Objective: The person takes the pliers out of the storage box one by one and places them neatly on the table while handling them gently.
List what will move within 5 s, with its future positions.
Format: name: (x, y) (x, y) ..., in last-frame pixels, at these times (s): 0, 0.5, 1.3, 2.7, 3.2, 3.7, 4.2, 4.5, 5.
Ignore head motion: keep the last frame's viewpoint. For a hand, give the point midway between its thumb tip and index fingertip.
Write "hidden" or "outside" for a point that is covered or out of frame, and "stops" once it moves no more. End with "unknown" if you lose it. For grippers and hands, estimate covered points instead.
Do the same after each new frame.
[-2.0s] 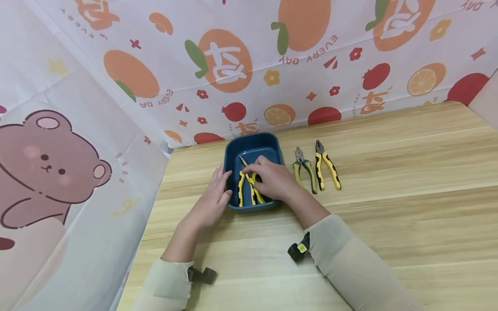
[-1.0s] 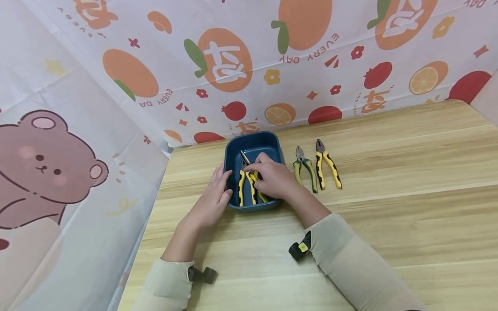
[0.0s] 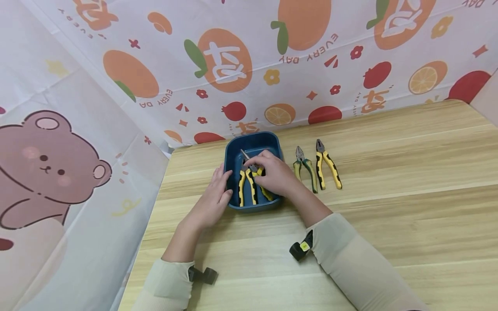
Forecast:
yellow and black needle-nose pliers: (256, 173) (256, 176) (256, 173) (255, 172) (271, 145) (292, 139) (311, 144) (312, 151) (315, 154)
right hand: (236, 172) (233, 169) (230, 166) (232, 174) (249, 135) (268, 131) (290, 142) (290, 148) (296, 152)

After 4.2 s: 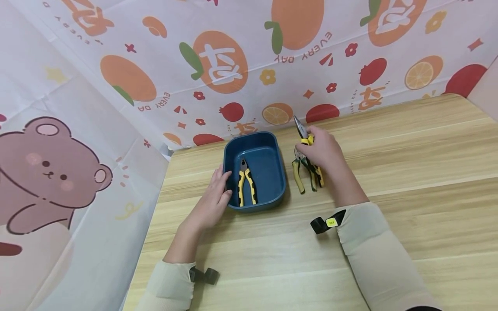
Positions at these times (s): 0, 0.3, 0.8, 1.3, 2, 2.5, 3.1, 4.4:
yellow and black needle-nose pliers: (308, 143) (310, 149) (313, 151) (328, 147) (338, 153) (342, 155) stops
right hand: (287, 141) (288, 147) (294, 151) (309, 143) (319, 149) (325, 152) stops

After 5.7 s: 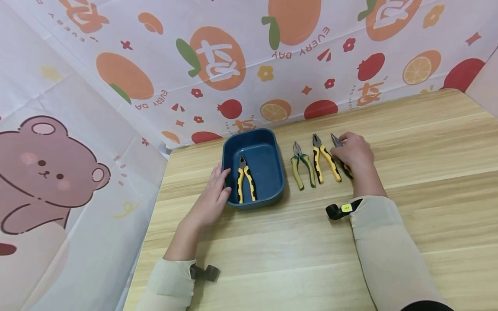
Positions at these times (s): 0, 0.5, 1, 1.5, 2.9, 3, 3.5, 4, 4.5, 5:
right hand: (325, 146) (319, 139) (296, 137) (276, 146) (230, 178) (230, 180) (231, 189) (239, 190) (241, 193) (242, 196)

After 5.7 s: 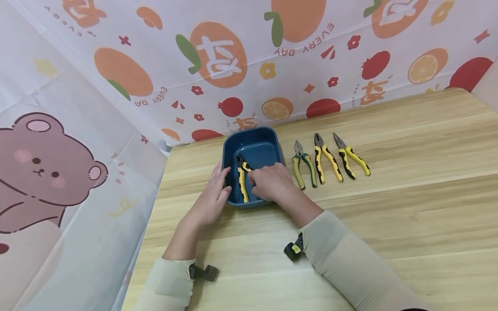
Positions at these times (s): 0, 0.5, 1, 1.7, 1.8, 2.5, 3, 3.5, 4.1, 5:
right hand: (241, 189) (239, 187) (237, 181) (229, 186) (228, 189) (224, 193) (233, 187) (237, 186) (232, 176) (236, 176)

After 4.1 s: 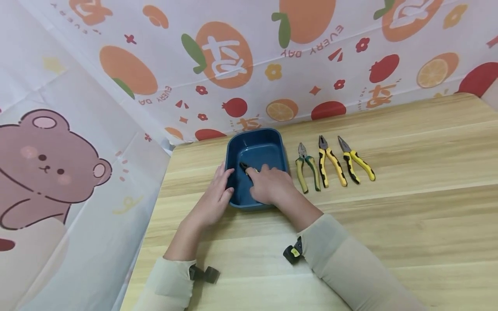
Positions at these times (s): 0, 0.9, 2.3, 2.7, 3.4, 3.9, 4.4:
yellow and black combination pliers: (254, 176) (255, 177) (248, 168) (249, 164) (266, 141) (297, 142) (352, 137)
right hand: (234, 178) (238, 178) (237, 165) (232, 161) (248, 136) (275, 137) (329, 131)

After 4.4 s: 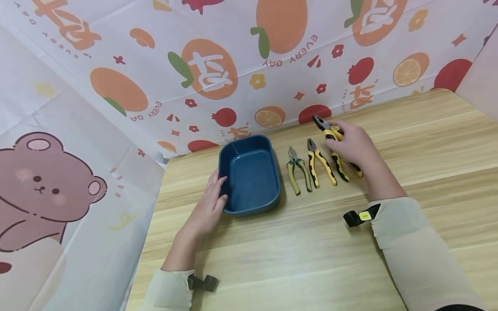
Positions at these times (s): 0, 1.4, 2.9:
yellow and black combination pliers: (335, 136) (354, 146) (353, 147)
right hand: (313, 132) (336, 142) (332, 134)

